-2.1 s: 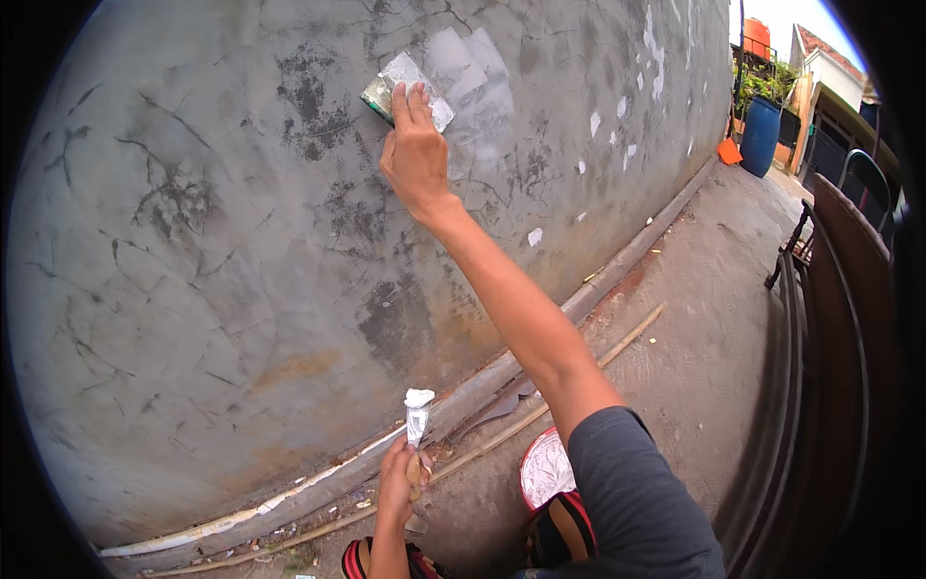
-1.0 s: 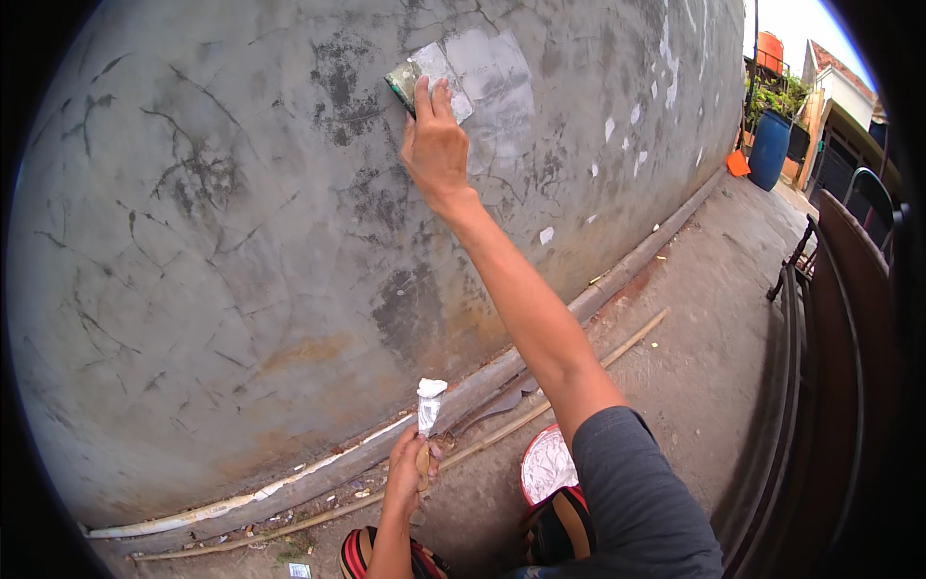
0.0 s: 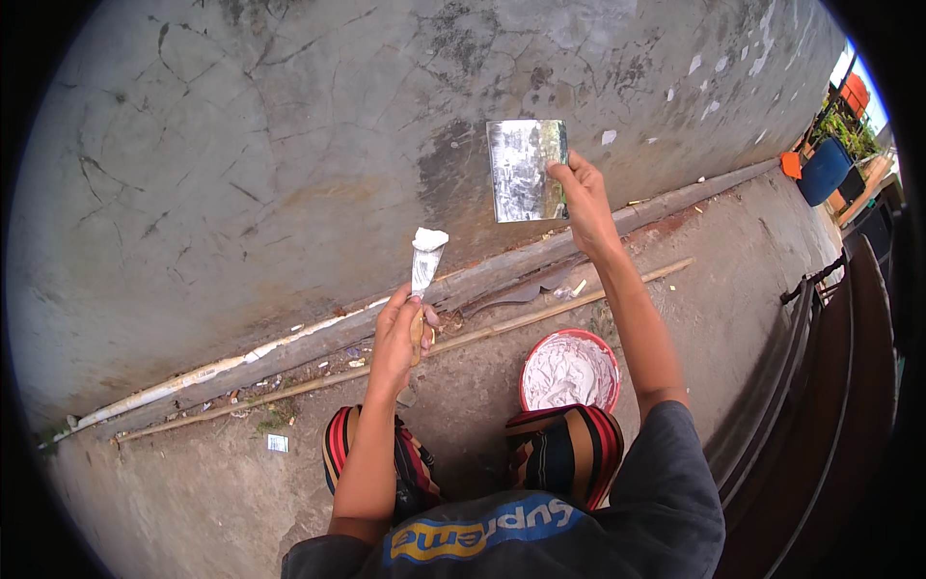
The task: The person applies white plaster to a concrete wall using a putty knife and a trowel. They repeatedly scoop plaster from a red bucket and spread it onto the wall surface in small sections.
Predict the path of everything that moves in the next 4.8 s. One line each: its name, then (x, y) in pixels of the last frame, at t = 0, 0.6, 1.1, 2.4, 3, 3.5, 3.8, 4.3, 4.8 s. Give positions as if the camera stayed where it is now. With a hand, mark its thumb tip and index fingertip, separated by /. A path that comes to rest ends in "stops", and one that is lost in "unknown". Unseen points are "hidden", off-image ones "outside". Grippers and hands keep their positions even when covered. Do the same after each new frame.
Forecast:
wide rectangular plaster scraper with green edge: (527, 171) (475, 260) (470, 267) (596, 35) outside outside outside outside outside
narrow putty knife with wooden handle: (421, 285) (426, 297) (430, 299) (411, 269) (434, 269) (442, 272) stops
left hand: (415, 296)/(425, 283) (420, 309)/(435, 301) (423, 309)/(438, 305) (403, 275)/(419, 270) (423, 274)/(442, 276) (430, 278)/(447, 280) stops
right hand: (545, 165)/(537, 157) (518, 257)/(489, 251) (503, 266)/(482, 260) (614, 33)/(606, 25) outside outside outside outside outside

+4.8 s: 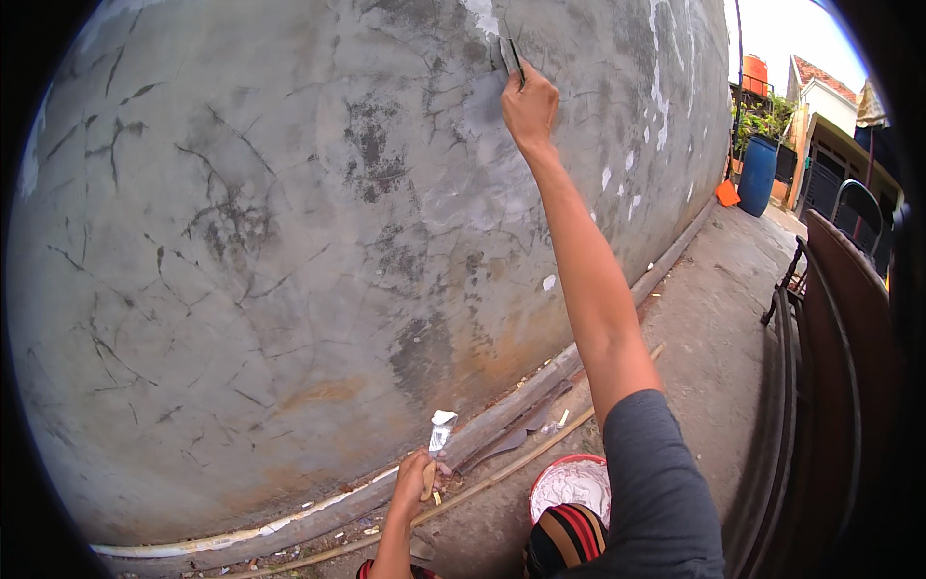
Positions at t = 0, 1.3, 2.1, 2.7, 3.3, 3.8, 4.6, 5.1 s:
wide rectangular plaster scraper with green edge: (511, 61) (488, 64) (499, 84) (485, 141) (491, 142) (377, 218) (416, 180) (475, 143)
narrow putty knife with wooden handle: (435, 447) (442, 447) (439, 453) (436, 453) (420, 452) (410, 452) (402, 457) (413, 456)
left hand: (427, 457)/(441, 455) (431, 457)/(446, 457) (432, 461)/(445, 460) (429, 461)/(442, 460) (410, 462)/(427, 458) (402, 462)/(418, 457) (393, 466)/(408, 463) (404, 466)/(419, 462)
right hand: (518, 71)/(519, 59) (491, 76)/(486, 67) (509, 94)/(506, 72) (482, 154)/(481, 121) (493, 159)/(492, 133) (400, 234)/(382, 198) (434, 212)/(430, 176) (487, 176)/(479, 143)

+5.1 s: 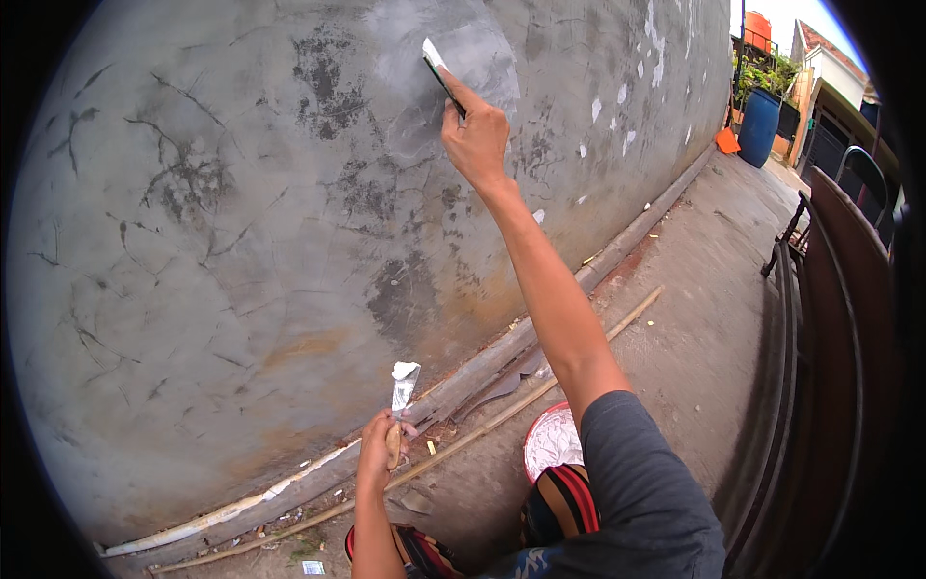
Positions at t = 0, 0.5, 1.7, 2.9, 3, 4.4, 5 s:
wide rectangular plaster scraper with green edge: (440, 69) (537, 64) (502, 108) (529, 37) (531, 28) (448, 43) (418, 102)
right hand: (455, 103)/(444, 68) (532, 82)/(535, 58) (510, 130)/(507, 108) (521, 58)/(519, 41) (524, 51)/(523, 35) (455, 82)/(448, 50) (441, 133)/(422, 102)

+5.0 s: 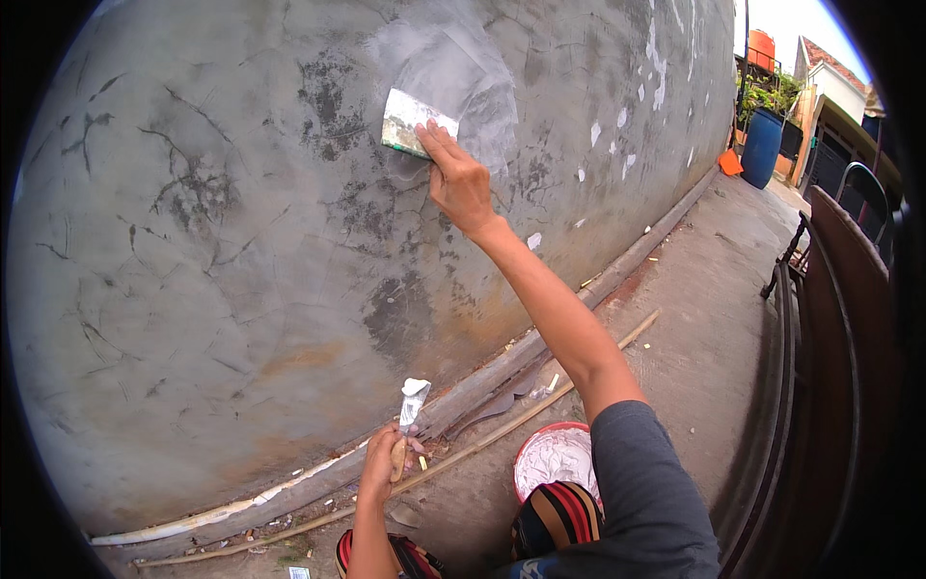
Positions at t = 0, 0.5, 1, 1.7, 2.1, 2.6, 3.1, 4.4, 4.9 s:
wide rectangular plaster scraper with green edge: (418, 126) (444, 97) (525, 41) (386, 181) (486, 94) (501, 104) (476, 55) (486, 97) (517, 237)
right hand: (440, 157)/(422, 126) (452, 138)/(441, 99) (524, 61)/(521, 41) (442, 188)/(420, 161) (507, 128)/(496, 100) (504, 129)/(500, 108) (481, 90)/(475, 58) (515, 128)/(498, 105) (520, 252)/(512, 242)

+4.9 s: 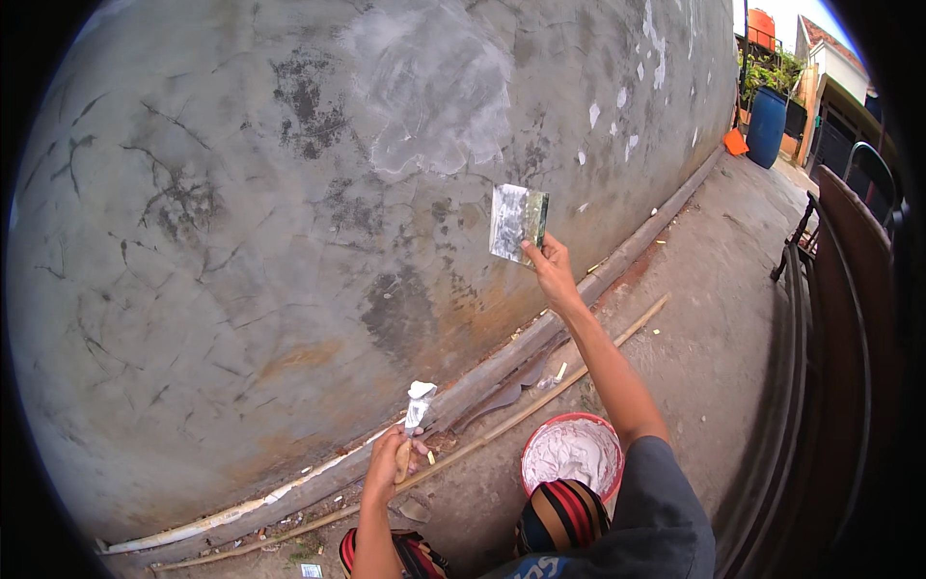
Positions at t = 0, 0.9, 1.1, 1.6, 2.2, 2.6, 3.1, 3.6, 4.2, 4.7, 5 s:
wide rectangular plaster scraper with green edge: (518, 226) (532, 126) (486, 145) (481, 139) (499, 135) (432, 196) (420, 214) (416, 201) (422, 193) (417, 192) (473, 176)
right hand: (521, 241)/(512, 231) (534, 149)/(528, 124) (498, 179)/(493, 149) (490, 178)/(494, 141) (513, 176)/(506, 140) (471, 224)/(452, 191) (448, 245)/(431, 210) (431, 238)/(421, 199) (442, 229)/(424, 193) (442, 226)/(424, 191) (487, 219)/(477, 183)

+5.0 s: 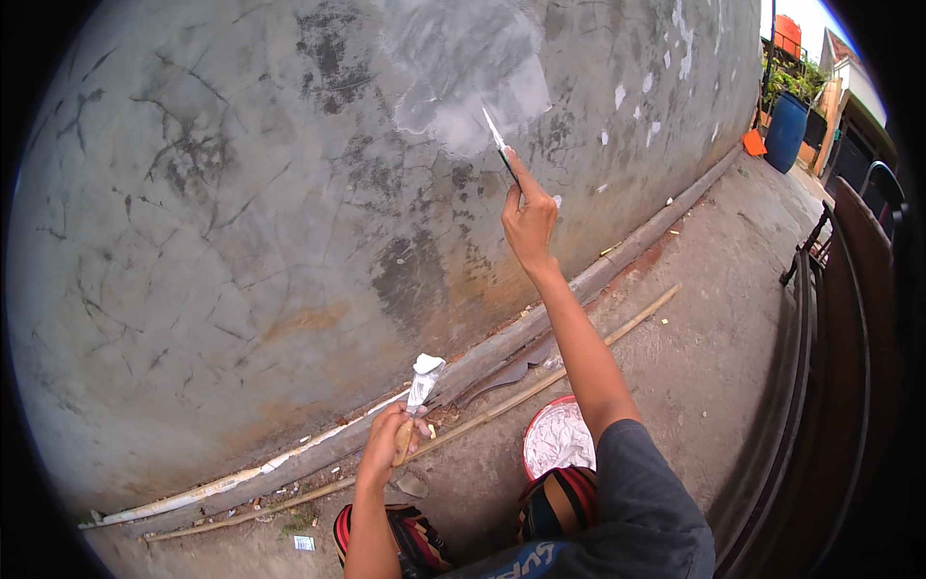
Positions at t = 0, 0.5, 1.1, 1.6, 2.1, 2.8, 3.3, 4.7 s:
wide rectangular plaster scraper with green edge: (499, 142) (463, 181) (437, 223) (442, 186) (439, 186) (415, 210) (450, 164) (463, 159)
right hand: (510, 187)/(503, 149) (479, 216)/(468, 179) (460, 248)/(445, 215) (462, 222)/(446, 184) (451, 220)/(442, 183) (453, 236)/(432, 198) (470, 202)/(455, 163) (476, 194)/(468, 157)

